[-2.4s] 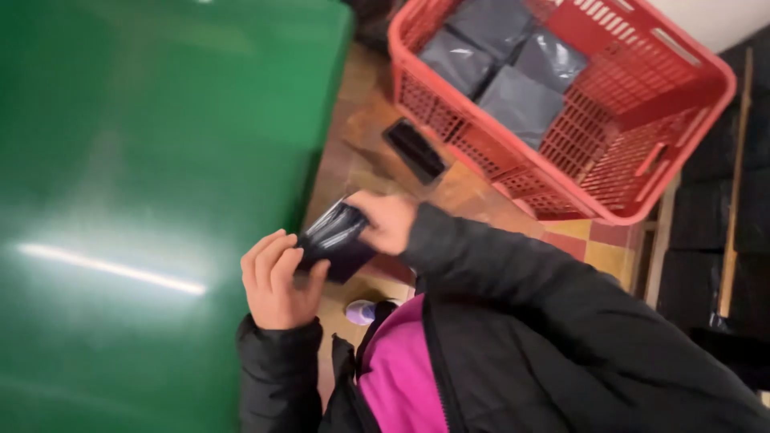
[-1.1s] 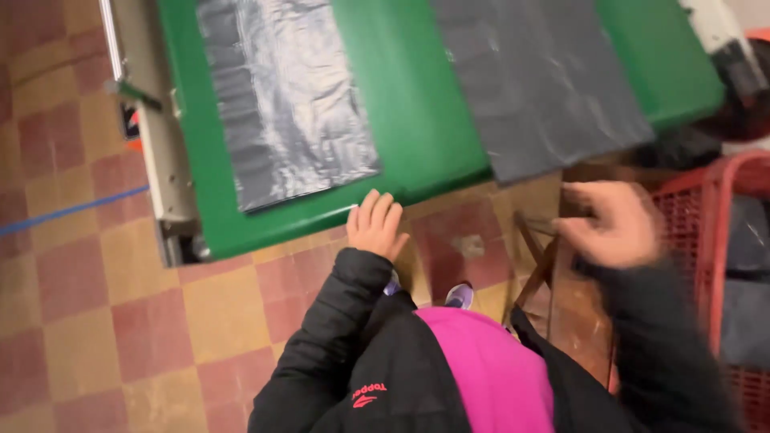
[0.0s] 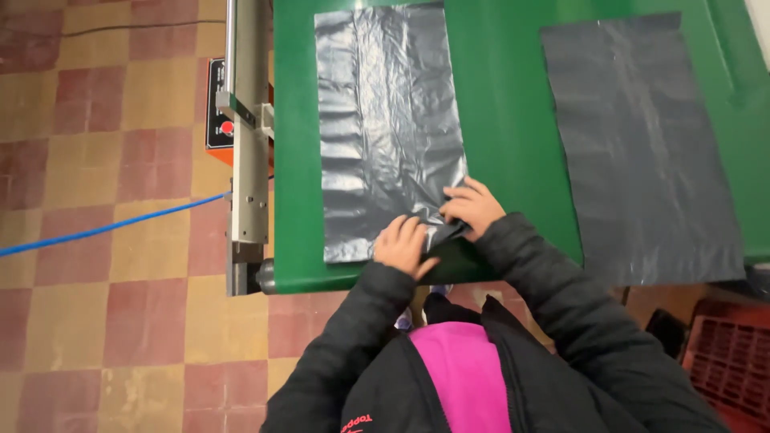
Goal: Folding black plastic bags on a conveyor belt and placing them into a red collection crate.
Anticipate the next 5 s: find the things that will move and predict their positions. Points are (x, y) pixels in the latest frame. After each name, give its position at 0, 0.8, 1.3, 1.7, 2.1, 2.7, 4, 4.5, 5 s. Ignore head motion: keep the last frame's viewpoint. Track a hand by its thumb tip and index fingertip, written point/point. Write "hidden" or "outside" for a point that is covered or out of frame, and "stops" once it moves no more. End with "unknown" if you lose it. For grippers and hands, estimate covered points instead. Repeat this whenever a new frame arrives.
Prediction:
black plastic bag: (391, 132) (461, 146) (469, 136) (454, 163) (450, 175) (481, 198) (484, 172) stops
black plastic bag: (644, 150) (644, 150) (644, 150) (644, 150) (644, 150) (644, 150) (595, 149) (569, 153) (565, 158)
left hand: (431, 255)/(423, 228) (377, 111)/(367, 109) (448, 137)/(440, 122) (343, 162)/(387, 163) (394, 231)/(394, 217) (450, 179)/(435, 186) (588, 105)/(586, 102) (540, 84)/(526, 88) (535, 91)/(553, 119)
right hand: (466, 223)/(451, 213) (503, 101)/(508, 80) (485, 106)/(482, 96) (504, 190)/(501, 185) (475, 221)/(468, 206) (493, 225)/(487, 215) (752, 133)/(731, 99) (640, 75)/(649, 52) (662, 91)/(670, 79)

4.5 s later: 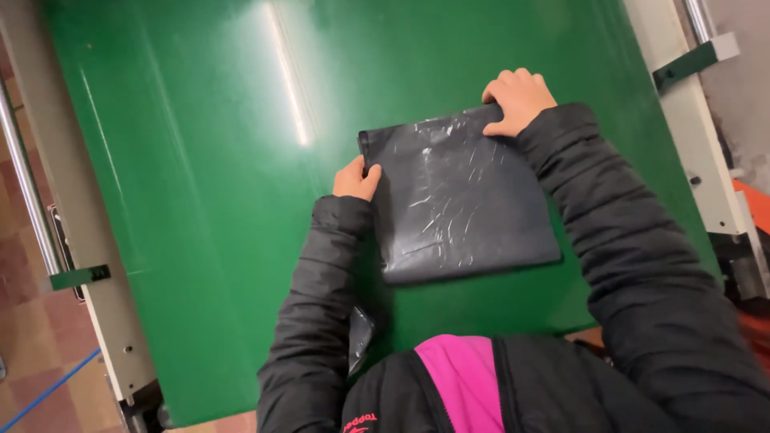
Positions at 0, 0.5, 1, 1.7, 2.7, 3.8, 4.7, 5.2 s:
black plastic bag: (360, 337) (360, 337) (360, 337) (360, 337) (357, 332) outside (182, 349) (170, 374)
black plastic bag: (460, 196) (450, 207) (459, 212) (500, 219) (400, 274) outside hidden hidden
left hand: (377, 168)/(367, 170) (365, 188)/(406, 197) (419, 288)/(403, 268) (471, 206)/(465, 219) (334, 316)/(314, 297) outside outside (287, 390)/(274, 381)
right hand: (486, 131)/(489, 101) (493, 173)/(495, 162) (518, 273)/(511, 266) (530, 271)/(521, 254) (375, 339)/(389, 308) outside outside (325, 394)/(303, 376)

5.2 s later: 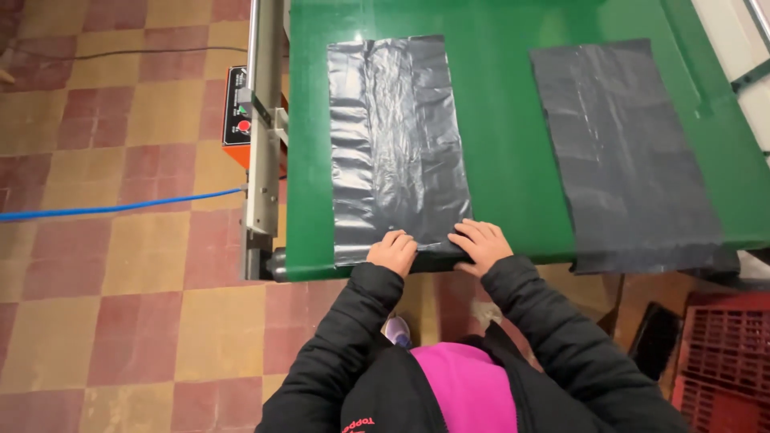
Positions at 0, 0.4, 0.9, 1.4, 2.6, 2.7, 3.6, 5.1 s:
black plastic bag: (397, 150) (421, 164) (441, 140) (447, 116) (463, 171) (458, 186) (496, 159) (496, 159)
black plastic bag: (626, 154) (626, 154) (626, 154) (626, 154) (626, 154) (626, 154) (640, 151) (604, 149)
left hand: (416, 258)/(415, 239) (378, 271)/(377, 262) (368, 117)/(358, 116) (408, 123)/(395, 108) (428, 193)/(426, 199) (421, 167)/(415, 188) (602, 241)/(626, 230) (504, 141)/(520, 143)
right hand: (458, 263)/(451, 233) (508, 256)/(503, 249) (473, 102)/(475, 98) (462, 106)/(465, 98) (443, 238)/(434, 228) (455, 227)/(451, 218) (630, 272)/(628, 255) (670, 160)/(665, 152)

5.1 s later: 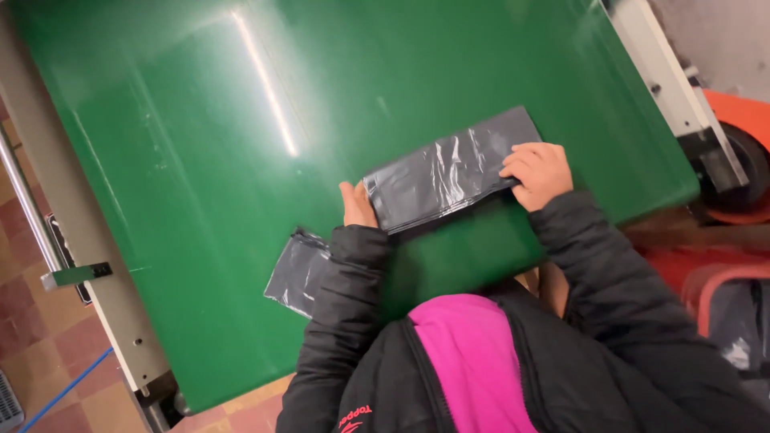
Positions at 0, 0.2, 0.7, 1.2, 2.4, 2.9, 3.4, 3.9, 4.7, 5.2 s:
black plastic bag: (298, 273) (298, 273) (298, 273) (298, 273) (371, 299) (472, 414) outside outside hidden hidden
black plastic bag: (451, 171) (452, 175) (481, 190) (500, 181) (389, 285) (464, 378) outside outside hidden hidden
black plastic bag: hidden hidden hidden hidden hidden hidden hidden hidden (124, 236) (186, 295)
left hand: (350, 187)/(374, 173) (402, 222)/(374, 198) (463, 225)/(454, 224) (471, 173)/(450, 167) (366, 260)/(345, 245) (452, 380)/(460, 383) (535, 397)/(542, 390) (480, 382)/(479, 370) (316, 405)/(303, 405) (328, 358)/(300, 332)
right hand: (516, 177)/(506, 173) (515, 189)/(502, 176) (466, 253)/(449, 238) (520, 189)/(509, 189) (393, 284)/(416, 266) (479, 366)/(484, 341) outside outside (336, 377)/(324, 355) (345, 316)/(343, 290)

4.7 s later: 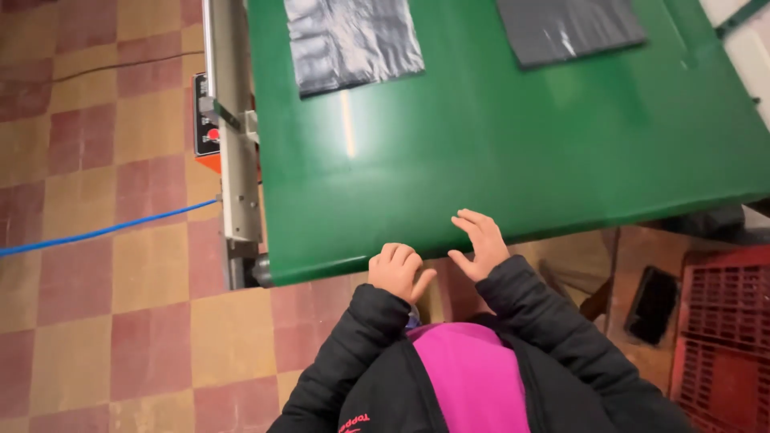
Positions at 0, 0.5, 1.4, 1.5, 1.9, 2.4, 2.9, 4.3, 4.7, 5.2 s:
black plastic bag: (353, 36) (358, 121) (397, 137) (397, 122) (393, 120) (399, 67) (405, 80) (409, 123) (428, 135) (462, 150)
left hand: (432, 270)/(418, 267) (435, 247)/(423, 208) (353, 181)/(351, 175) (344, 126)/(340, 124) (324, 92)/(314, 95) (366, 188)/(345, 186) (362, 184)/(346, 173) (360, 175)/(344, 153) (389, 209)/(388, 207) (430, 147)/(413, 152)
right hand: (455, 251)/(458, 218) (469, 204)/(470, 184) (486, 162)/(484, 153) (469, 117)/(467, 107) (432, 94)/(435, 86) (467, 150)/(476, 116) (479, 147)/(485, 120) (464, 169)/(459, 162) (408, 205)/(396, 175) (474, 192)/(464, 189)

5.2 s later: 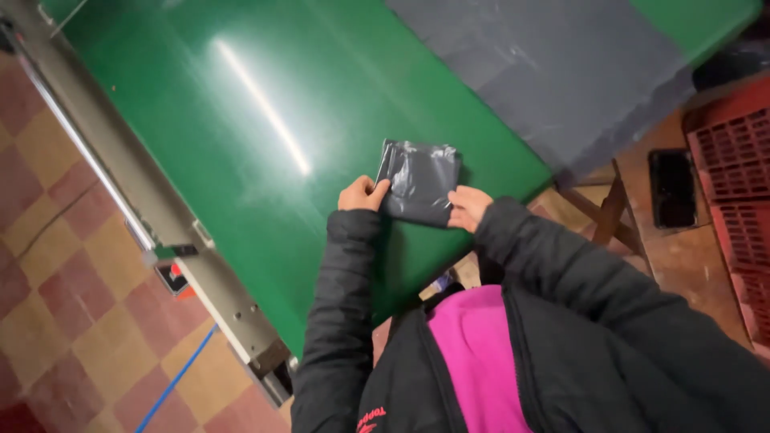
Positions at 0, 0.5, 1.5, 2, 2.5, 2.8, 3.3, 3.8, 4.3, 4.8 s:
black plastic bag: (420, 183) (422, 163) (422, 163) (422, 163) (422, 163) (422, 163) (422, 163) (443, 172) (427, 200) (729, 209)
black plastic bag: (553, 66) (532, 61) (500, 103) (509, 102) (518, 93) (545, 98) (562, 95) (448, 183) (421, 202) (623, 203)
left hand: (386, 184)/(373, 196) (573, 163)/(584, 146) (433, 63)/(417, 63) (411, 118)/(440, 112) (515, 147)/(509, 138) (556, 112)/(546, 115) (559, 53)/(538, 51) (424, 167)/(400, 166) (413, 187)/(389, 184) (738, 215)/outside
right hand: (453, 198)/(441, 198) (590, 176)/(576, 167) outside (585, 29)/(575, 20) (572, 100)/(553, 82) (567, 144)/(549, 130) (601, 88)/(594, 86) (475, 176)/(468, 149) (451, 197)/(456, 162) (754, 226)/(769, 208)

